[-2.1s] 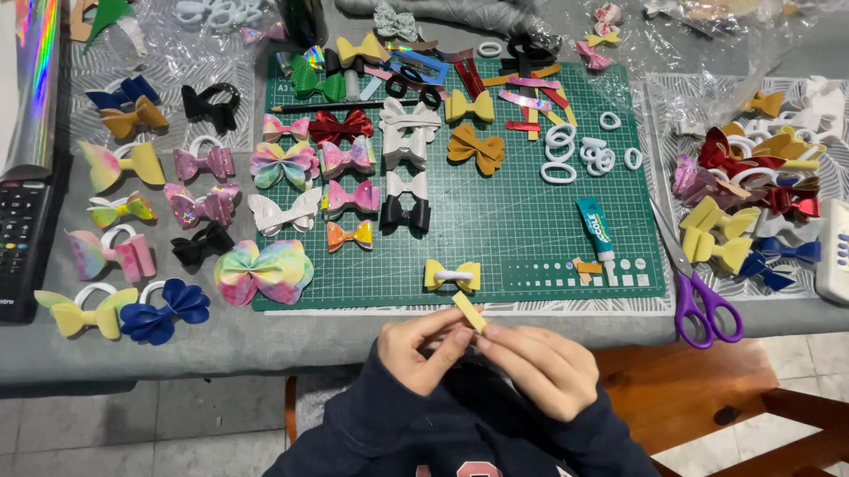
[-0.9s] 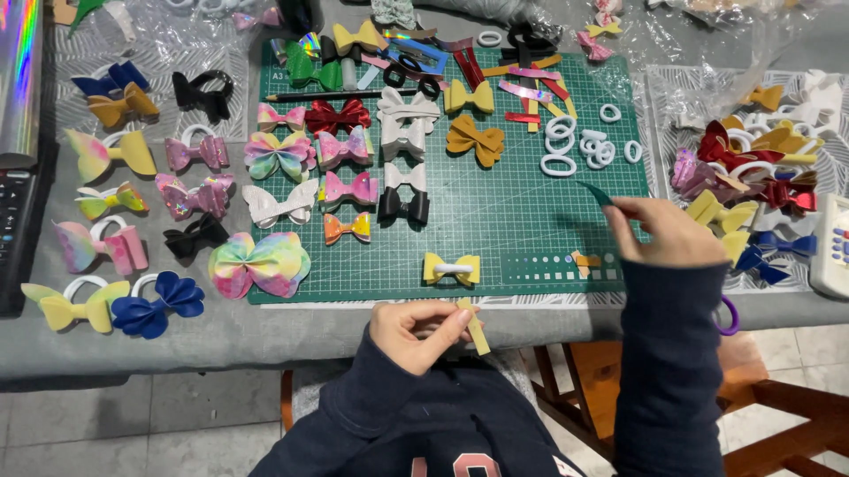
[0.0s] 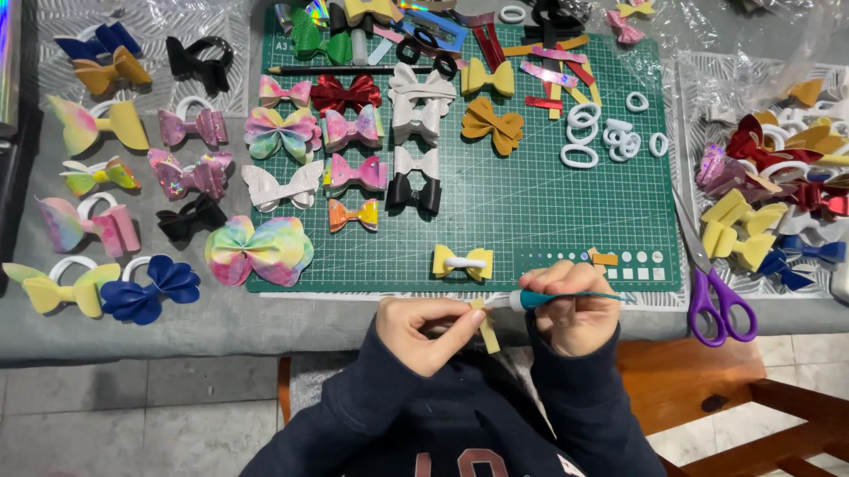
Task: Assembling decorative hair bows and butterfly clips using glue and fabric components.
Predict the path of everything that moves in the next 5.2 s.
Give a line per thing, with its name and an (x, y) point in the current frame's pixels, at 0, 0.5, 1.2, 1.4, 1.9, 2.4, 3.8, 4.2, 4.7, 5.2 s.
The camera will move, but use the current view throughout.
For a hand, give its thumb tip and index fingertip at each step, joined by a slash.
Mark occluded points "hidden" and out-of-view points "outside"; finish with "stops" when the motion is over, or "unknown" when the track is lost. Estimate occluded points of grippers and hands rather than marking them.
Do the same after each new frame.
teal glue tube: (547, 299) (537, 297) (534, 295) (533, 295) (534, 294) (534, 292) (570, 218) (571, 187) stops
yellow fabric strip: (486, 329) (486, 328) (486, 330) (486, 330) (487, 330) (486, 330) (485, 331) (489, 324) (505, 311) (508, 246)
left hand: (476, 318)/(475, 315) (475, 316)/(477, 312) (476, 317)/(477, 313) (476, 317)/(477, 313) (478, 318)/(477, 313) (476, 316)/(478, 313) (478, 320)/(476, 309) (476, 326)/(474, 312) (459, 302)/(459, 272) (463, 290)/(458, 252)
right hand: (557, 304)/(554, 289) (548, 300)/(544, 287) (545, 299)/(541, 284) (545, 297)/(540, 284) (544, 295)/(539, 283) (546, 292)/(542, 281) (570, 227)/(586, 200) (523, 302)/(513, 287) (520, 323)/(519, 313) (508, 273)/(513, 239)

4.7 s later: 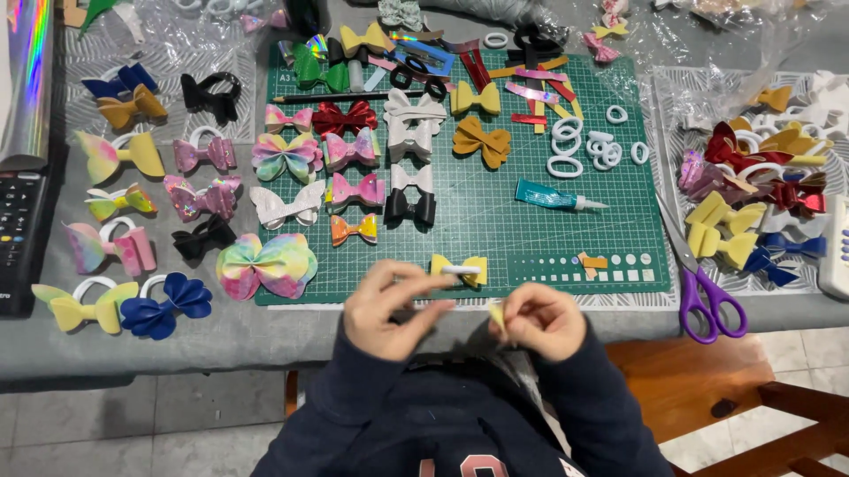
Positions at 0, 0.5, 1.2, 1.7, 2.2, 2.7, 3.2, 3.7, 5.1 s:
yellow fabric strip: (497, 317) (495, 253) (489, 277) (528, 305) (510, 298) (511, 296) (511, 296) (511, 295) (506, 302)
yellow bow with white hair elastic: (459, 270) (463, 274) (467, 310) (461, 295) (470, 290) (476, 292) (479, 289) (480, 290) (476, 318)
left hand: (449, 305)/(447, 276) (453, 294)/(445, 258) (467, 320)/(463, 301) (449, 304)/(457, 287) (450, 307)/(457, 286) (457, 308)/(464, 286) (470, 302)/(465, 279) (467, 299)/(463, 278) (466, 320)/(471, 299)
right hand: (512, 327)/(511, 318) (495, 278)/(499, 246) (496, 303)/(491, 267) (545, 309)/(550, 296) (490, 303)/(500, 286) (490, 300)/(500, 285) (494, 298)/(506, 283) (492, 298)/(505, 285) (497, 316)/(499, 298)

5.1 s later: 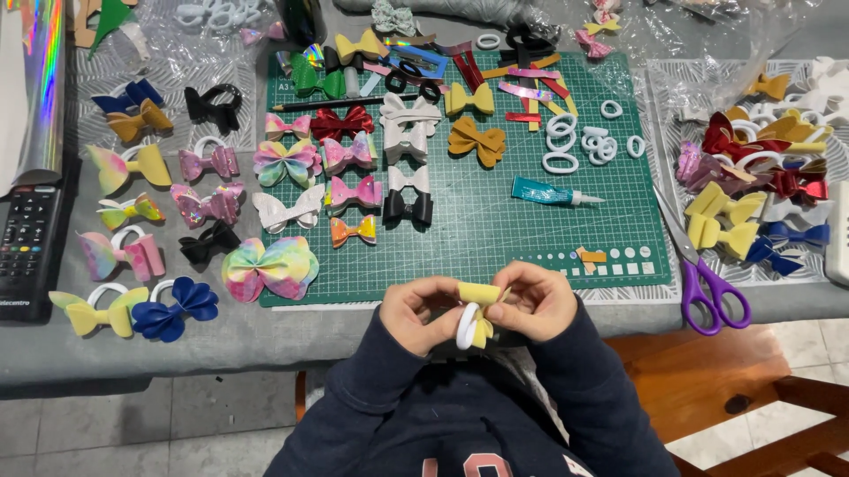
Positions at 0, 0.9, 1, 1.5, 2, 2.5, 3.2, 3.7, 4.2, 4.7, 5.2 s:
yellow fabric strip: (503, 295) (467, 297) (470, 304) (483, 370) (484, 388) (498, 374) (460, 312) (466, 324) (474, 318) hidden hidden
yellow bow with white hair elastic: (476, 314) (492, 335) (498, 345) (509, 394) (505, 386) (506, 377) (496, 313) (501, 308) (499, 299) (497, 282) (498, 283)
left hand: (463, 314)/(468, 294) (478, 332)/(472, 311) (481, 338)/(478, 322) (474, 385)/(493, 380) (466, 390)/(491, 398) (477, 369)/(495, 368) (472, 316)/(467, 302) (478, 320)/(472, 308) (483, 317)/(475, 307) (488, 329)/(482, 292) (483, 308)/(478, 294)
right hand: (495, 310)/(497, 293) (504, 329)/(504, 311) (507, 334)/(507, 318) (509, 371)/(513, 370) (525, 379)/(514, 377) (510, 366)/(508, 373) (505, 316)/(523, 278) (493, 322)/(531, 286) (488, 315)/(534, 292) (495, 306)/(532, 289) (499, 300)/(530, 278)

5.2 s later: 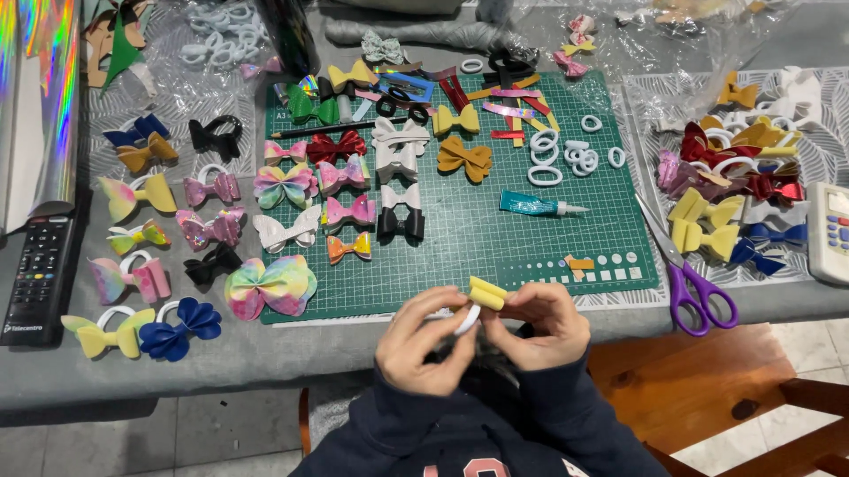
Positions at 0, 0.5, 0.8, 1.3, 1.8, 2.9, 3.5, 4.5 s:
yellow fabric strip: hidden hidden hidden (494, 326) (493, 314) (513, 302) (518, 305) hidden
yellow bow with white hair elastic: (484, 301) (474, 324) (471, 324) (478, 328) (477, 317) (488, 303) (491, 307) (495, 302)
purple-handled scissors: (681, 268) (681, 268) (681, 268) (685, 269) (704, 297) (521, 373) (522, 367) (523, 362)
left hand: (470, 325)/(464, 311) (464, 333)/(477, 306) (461, 335)/(467, 323) (472, 335)/(480, 318) (472, 322)/(479, 315) (491, 310)/(497, 309) stops
right hand: (487, 317)/(516, 294) (492, 327)/(514, 303) (490, 330)/(515, 295) (688, 297)/(705, 276) (694, 343)/(722, 285) (505, 429)/(513, 381) (497, 421)/(517, 385) (492, 405)/(521, 388)

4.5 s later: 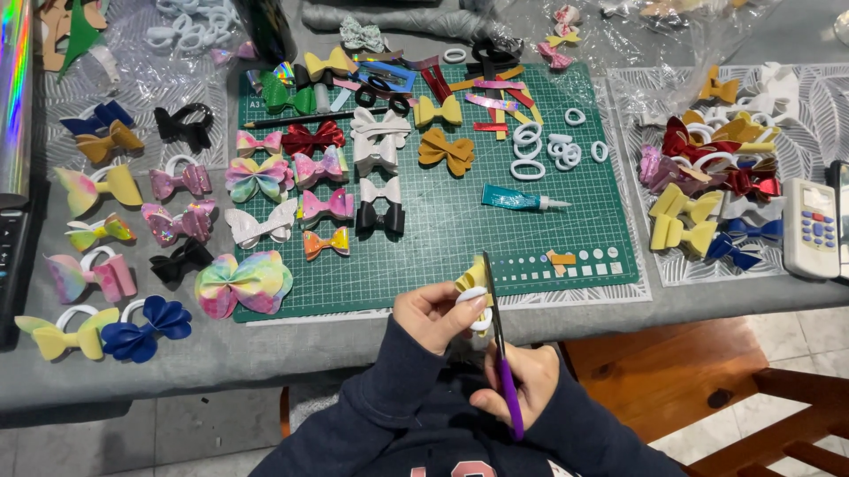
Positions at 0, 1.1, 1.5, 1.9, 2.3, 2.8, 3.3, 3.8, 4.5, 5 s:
yellow bow with white hair elastic: (475, 297) (464, 317) (458, 317) (461, 328) (471, 336) (473, 343) (473, 338) (471, 329) stops
purple-handled scissors: (503, 358) (646, 263) stops
left hand: (477, 303)/(481, 302) (463, 331)/(471, 312) (460, 333)/(464, 314) (456, 331)/(454, 320) (459, 338)/(462, 329) (459, 347)/(458, 340) (462, 347)/(459, 339) (469, 337)/(471, 313) (474, 338)/(479, 317) (477, 348)/(473, 327)
right hand: (471, 401)/(501, 383) (507, 321)/(510, 306) (482, 327)/(489, 311) (481, 340)/(490, 327) (498, 347)/(501, 335) (496, 358)/(507, 341) (493, 352)/(505, 334) (492, 341)/(497, 326) (503, 340)/(500, 324) (493, 337)/(496, 324)

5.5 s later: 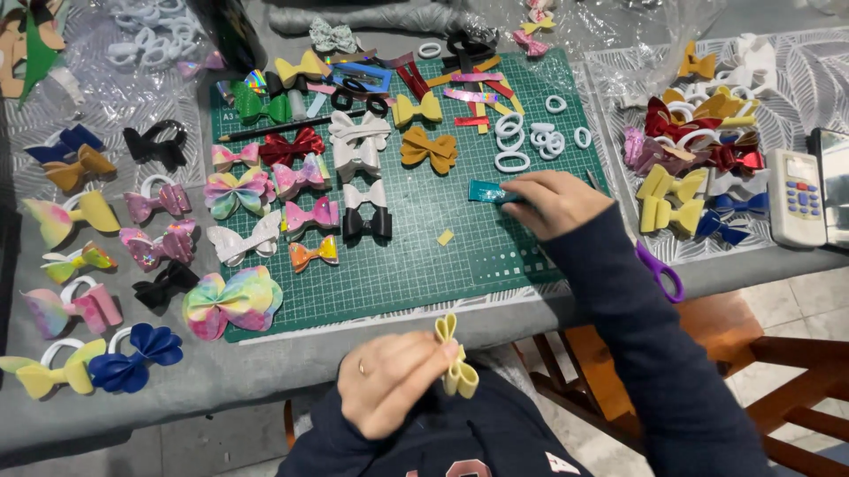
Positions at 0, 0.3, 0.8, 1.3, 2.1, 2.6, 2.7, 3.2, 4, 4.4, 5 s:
teal glue tube: (496, 193) (495, 187) (533, 333) (511, 334) (510, 335) (510, 337) (510, 337) (509, 333) (480, 212) (470, 194) (471, 198)
yellow fabric strip: hidden (453, 362) (452, 371) (451, 379) (454, 383) (459, 386) (459, 386) (459, 391) hidden hidden hidden
yellow bow with white hair elastic: (454, 356) (449, 364) (447, 377) (446, 386) (449, 390) (453, 393) (453, 394) (454, 399) (427, 373) (416, 327) (410, 323)
left hand: (441, 364)/(449, 339) (441, 358)/(445, 356) (430, 368)/(441, 369) (435, 368)/(439, 381) (434, 373)/(443, 387) (435, 379)/(447, 393) (436, 379)/(449, 393) (440, 382)/(450, 396) (437, 365)/(420, 358) (430, 336)/(418, 314) (428, 335)/(418, 319)
right hand: (507, 209)/(507, 186) (508, 198)/(511, 186) (547, 335)/(534, 323) (526, 337)/(515, 327) (523, 339)/(513, 332) (524, 341)/(515, 335) (524, 341)/(515, 335) (522, 340)/(512, 335) (487, 222)/(489, 205) (481, 217)/(483, 191) (440, 334)/(453, 298)

